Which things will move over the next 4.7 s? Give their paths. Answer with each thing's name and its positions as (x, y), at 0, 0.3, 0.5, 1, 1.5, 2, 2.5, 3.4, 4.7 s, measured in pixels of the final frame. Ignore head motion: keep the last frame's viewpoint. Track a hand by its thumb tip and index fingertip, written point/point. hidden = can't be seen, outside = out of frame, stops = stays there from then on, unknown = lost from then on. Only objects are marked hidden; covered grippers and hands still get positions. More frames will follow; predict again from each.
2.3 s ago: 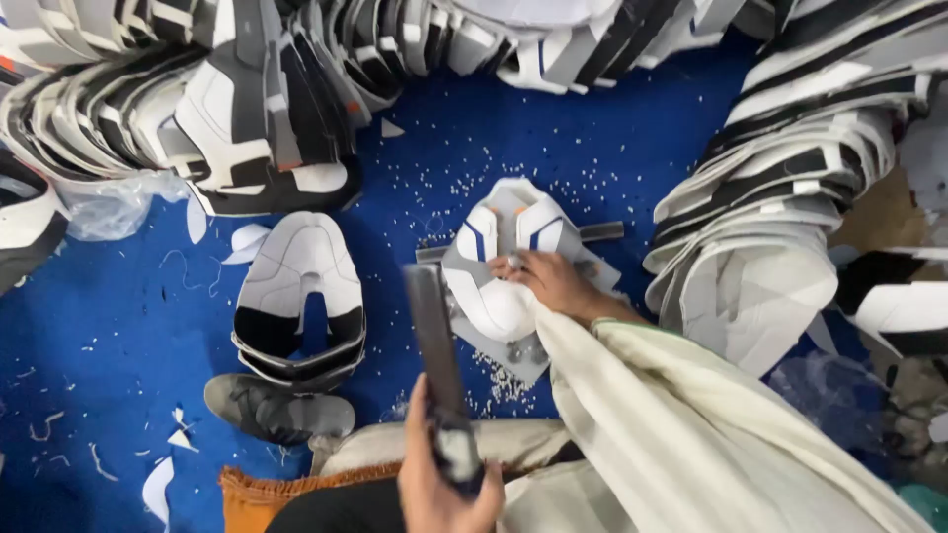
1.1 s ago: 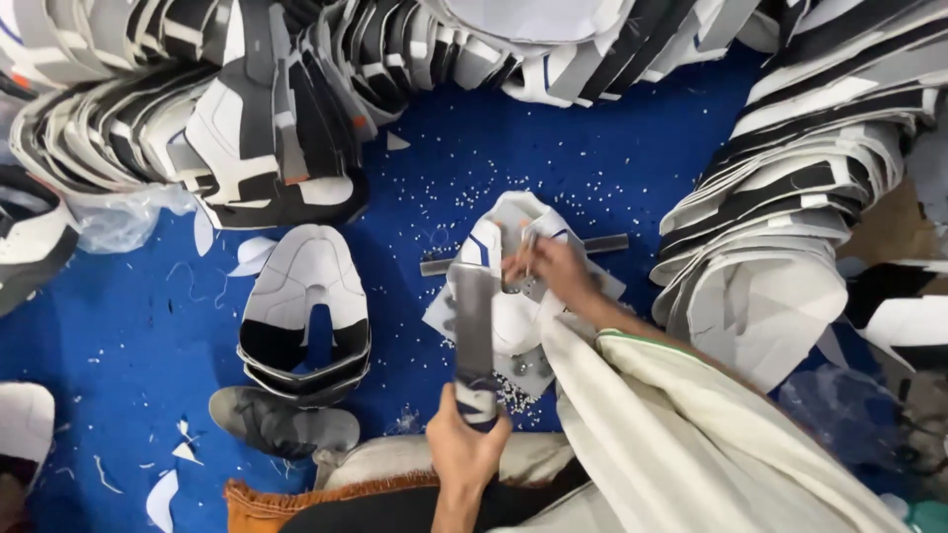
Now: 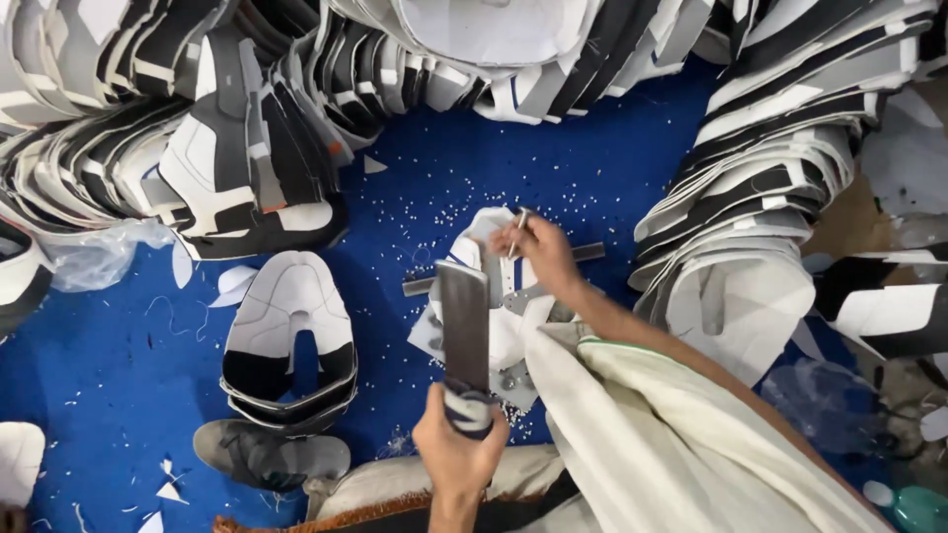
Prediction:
flat metal striking bar with wrapped handle: (467, 348) (467, 391) (445, 345) (463, 334) (299, 529) (406, 366) (430, 360) (436, 349) (429, 392)
thin metal hole punch: (517, 234) (504, 268) (517, 228) (506, 234) (467, 272) (474, 264) (472, 272) hidden (515, 206)
left hand: (496, 407)/(466, 398) (491, 392)/(458, 376) (489, 393)/(458, 379) (490, 393)/(462, 379) (427, 488)/(403, 479) (470, 415)/(442, 413) (474, 405)/(448, 402) (466, 400)/(437, 395) (466, 449)/(410, 432)
right hand: (513, 231)/(506, 235) (497, 269)/(489, 260) (515, 225)/(507, 232) (504, 237)/(493, 235) (464, 281)/(459, 284) (468, 265)/(465, 270) (467, 276)/(458, 272) (474, 293)/(457, 286) (517, 197)/(506, 206)

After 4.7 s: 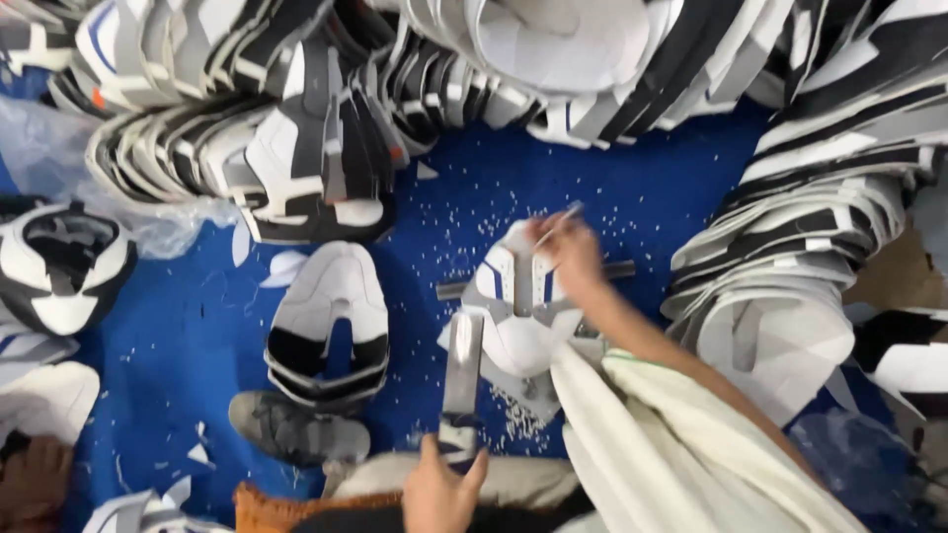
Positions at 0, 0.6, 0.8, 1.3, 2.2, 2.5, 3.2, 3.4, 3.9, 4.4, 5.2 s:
flat metal striking bar with wrapped handle: (461, 388) (485, 437) stops
thin metal hole punch: (557, 227) (592, 253) (599, 271) (623, 310) (642, 279) (621, 272) (613, 305) (607, 278) (587, 194) (589, 332) (538, 294)
white and gray shoe upper with blue stripes: (523, 299) (518, 258) (190, 219) (159, 332) stops
black and white shoe upper: (329, 318) (329, 318) (329, 318) (329, 318) (329, 318) (329, 318) (374, 309) (555, 289) (531, 198) (532, 294) (538, 288)
white square punching board: (533, 338) (533, 338) (533, 338) (533, 338) (533, 338) (541, 317) stops
left hand: (485, 454)/(433, 431) (491, 268)/(464, 259) (400, 314)/(403, 313) (613, 496)/(621, 475) (482, 335)/(454, 309) (512, 319)/(476, 277) (413, 362)/(417, 357) (566, 420)/(578, 379) (491, 212)/(493, 190) (520, 377)/(534, 348) (529, 450)/(504, 392)
right hand: (560, 219)/(549, 227) (587, 258)/(575, 257) (601, 270)/(587, 268) (620, 317)/(609, 289) (637, 286)/(631, 270) (623, 281)/(618, 288) (615, 302)/(592, 310) (594, 338)/(581, 305) (576, 203)/(552, 162) (595, 338)/(563, 303) (534, 295)/(530, 295)

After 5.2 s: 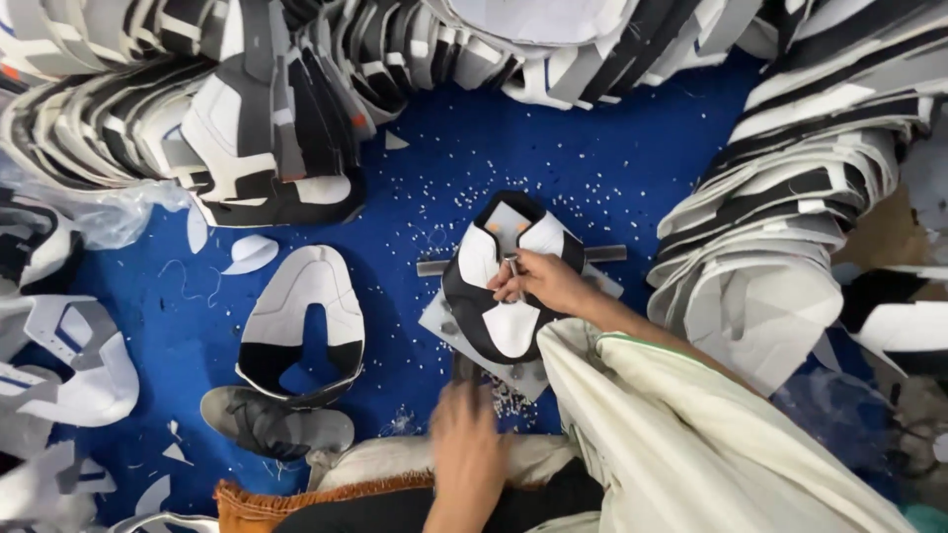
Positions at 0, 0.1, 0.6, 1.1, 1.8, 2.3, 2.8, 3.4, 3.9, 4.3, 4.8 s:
flat metal striking bar with wrapped handle: (465, 378) (463, 413) (444, 374) (472, 342) (498, 335) (500, 334) (487, 351) (501, 311) (481, 361) (416, 356) (401, 498)
thin metal hole punch: (514, 274) (514, 272) (517, 274) (530, 253) hidden hidden (514, 273) (521, 260) (527, 248) (501, 250) (479, 291)
left hand: (510, 438)/(482, 380) (490, 472)/(449, 406) (487, 471)/(429, 388) (500, 398)/(474, 382) (507, 402)/(479, 386) (502, 402)/(475, 385) (510, 379)/(478, 357) (512, 379)/(482, 355) (505, 381)/(474, 366) (478, 405)/(447, 401) (462, 426)/(441, 423)
right hand: (510, 275)/(506, 275) (508, 280)/(505, 281) (515, 281)/(501, 278) (516, 257)/(507, 263) (516, 299)/(496, 281) (520, 279)/(502, 270) (516, 272)/(505, 264) (527, 259)/(515, 245) (526, 242)/(520, 237) (497, 248)/(489, 246) (482, 292)/(469, 291)

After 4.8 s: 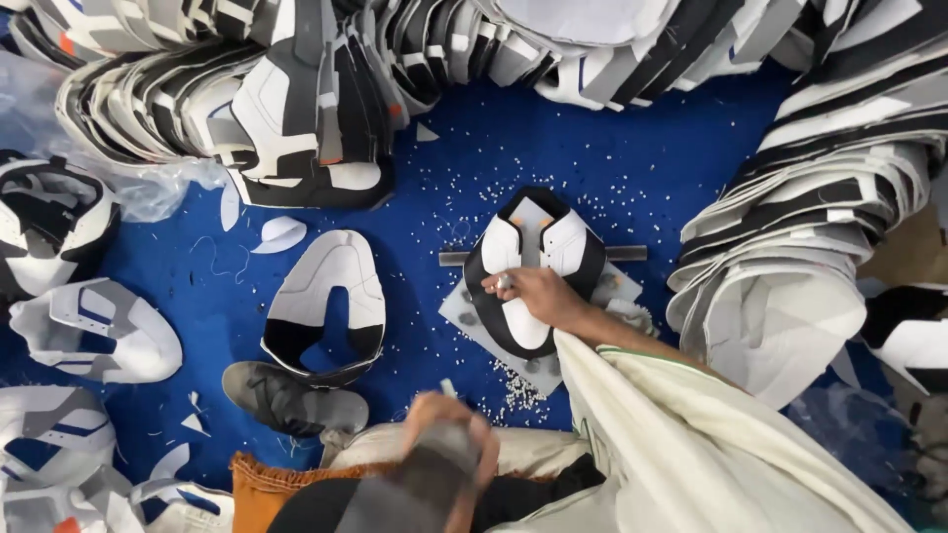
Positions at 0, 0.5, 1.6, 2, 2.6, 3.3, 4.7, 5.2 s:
flat metal striking bar with wrapped handle: (415, 481) (349, 491) (393, 463) (456, 336) (442, 339) (458, 399) (484, 399) (484, 399)
thin metal hole punch: (505, 283) (513, 254) (514, 232) (523, 226) (520, 209) (610, 197) hidden hidden
black and white shoe upper: (324, 306) (324, 306) (324, 306) (324, 306) (324, 306) (324, 306) (553, 280) (541, 258)
left hand: (480, 417)/(459, 411) (474, 457)/(427, 438) (488, 418)/(444, 405) (504, 394)/(468, 383) (497, 393)/(464, 380) (464, 459)/(415, 429) (511, 311)/(440, 258) (489, 324)/(515, 300)
right hand: (508, 284)/(495, 283) (508, 258)/(501, 263) (510, 230)/(504, 236) (520, 221)/(514, 225) (519, 203)/(510, 208) (614, 190)/(600, 193) (595, 304)/(569, 274) (603, 278)/(567, 253)

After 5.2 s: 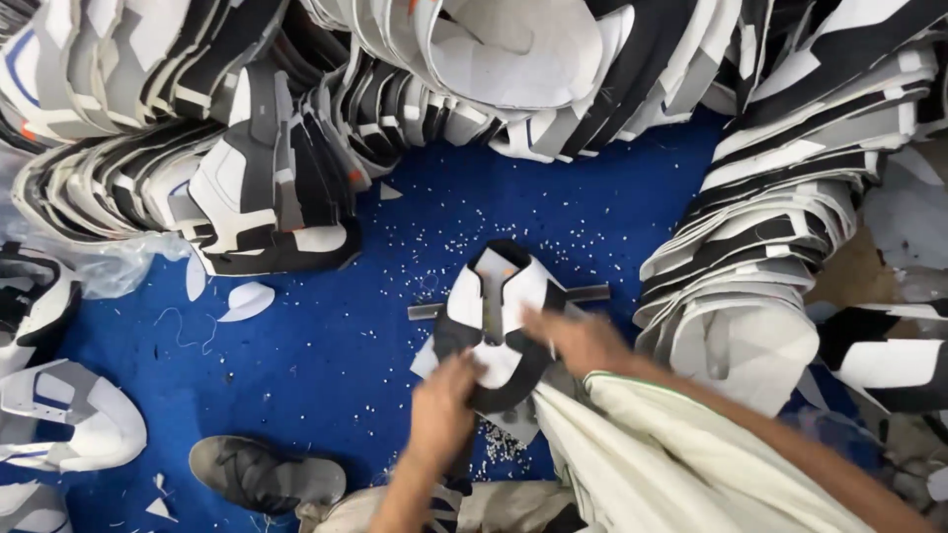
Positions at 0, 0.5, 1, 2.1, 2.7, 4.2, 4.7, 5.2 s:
flat metal striking bar with wrapped handle: (456, 474) (445, 486) (435, 496) outside outside (397, 420) (448, 407) outside
thin metal hole punch: hidden (538, 304) (497, 318) (499, 322) (499, 305) (512, 269) (525, 250) (469, 315)
left hand: (459, 394)/(481, 366) (500, 446)/(499, 406) outside/(407, 507) (479, 527)/(440, 520) (481, 479)/(448, 469) (481, 466)/(418, 443) (485, 463)/(455, 455) outside
right hand: (561, 334)/(524, 314) (528, 322)/(518, 314) (493, 328)/(490, 330) (494, 327)/(488, 327) (496, 316)/(489, 318) (507, 268)/(501, 272) (536, 236)/(527, 244) (469, 323)/(462, 324)

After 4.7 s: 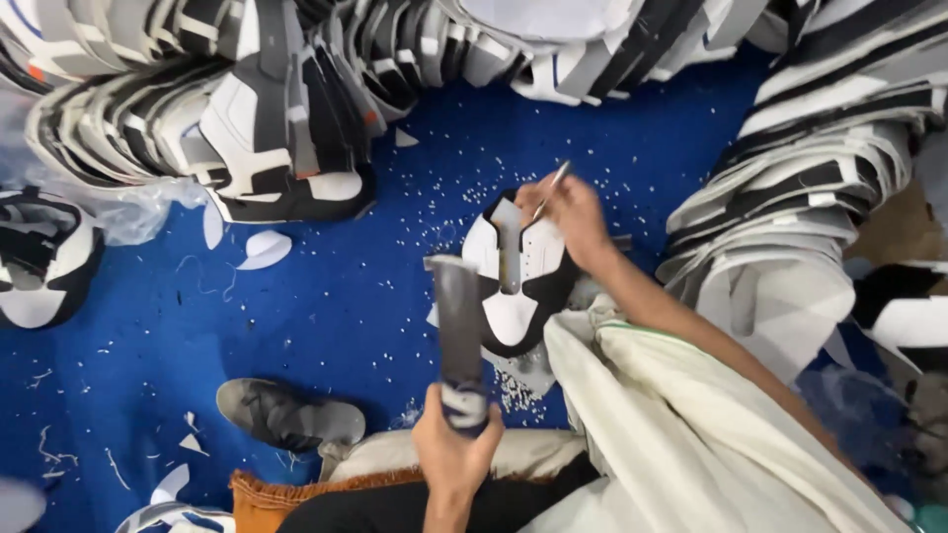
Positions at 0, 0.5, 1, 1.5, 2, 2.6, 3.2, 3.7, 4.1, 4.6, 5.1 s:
flat metal striking bar with wrapped handle: (461, 348) (406, 517) (376, 410) (393, 379) (413, 374) (387, 487) (385, 500) (447, 438) (442, 430) (419, 398) (419, 398)
thin metal hole punch: (550, 191) (486, 258) (494, 243) (490, 235) (493, 226) (495, 225) (494, 212) (600, 189) (595, 207) (582, 75) (595, 76)
black and white shoe upper: (515, 272) (515, 272) (515, 272) (515, 272) (515, 272) (515, 272) (515, 272) (515, 272) (524, 239) hidden hidden
gray and white shoe upper with orange heel tab: (548, 16) (548, 16) (548, 16) (548, 16) (548, 16) (548, 16) (548, 16) (548, 16) (548, 16) (548, 16) outside
left hand: (496, 405)/(466, 396) (432, 490)/(414, 492) (470, 434)/(425, 421) (475, 420)/(431, 412) (479, 409)/(432, 401) (477, 412)/(432, 401) (469, 414)/(431, 410) (471, 480)/(418, 449) (485, 253)/(459, 228) (416, 359)/(414, 343) (486, 374)/(479, 357)
right hand: (562, 175)/(552, 184) (486, 266)/(478, 267) (489, 252)/(479, 253) (486, 237)/(479, 242) (486, 222)/(483, 223) (485, 233)/(484, 236) (483, 227)/(479, 223) (595, 189)/(580, 195) (583, 222)/(571, 204) (568, 78)/(571, 20) (596, 86)/(591, 65)

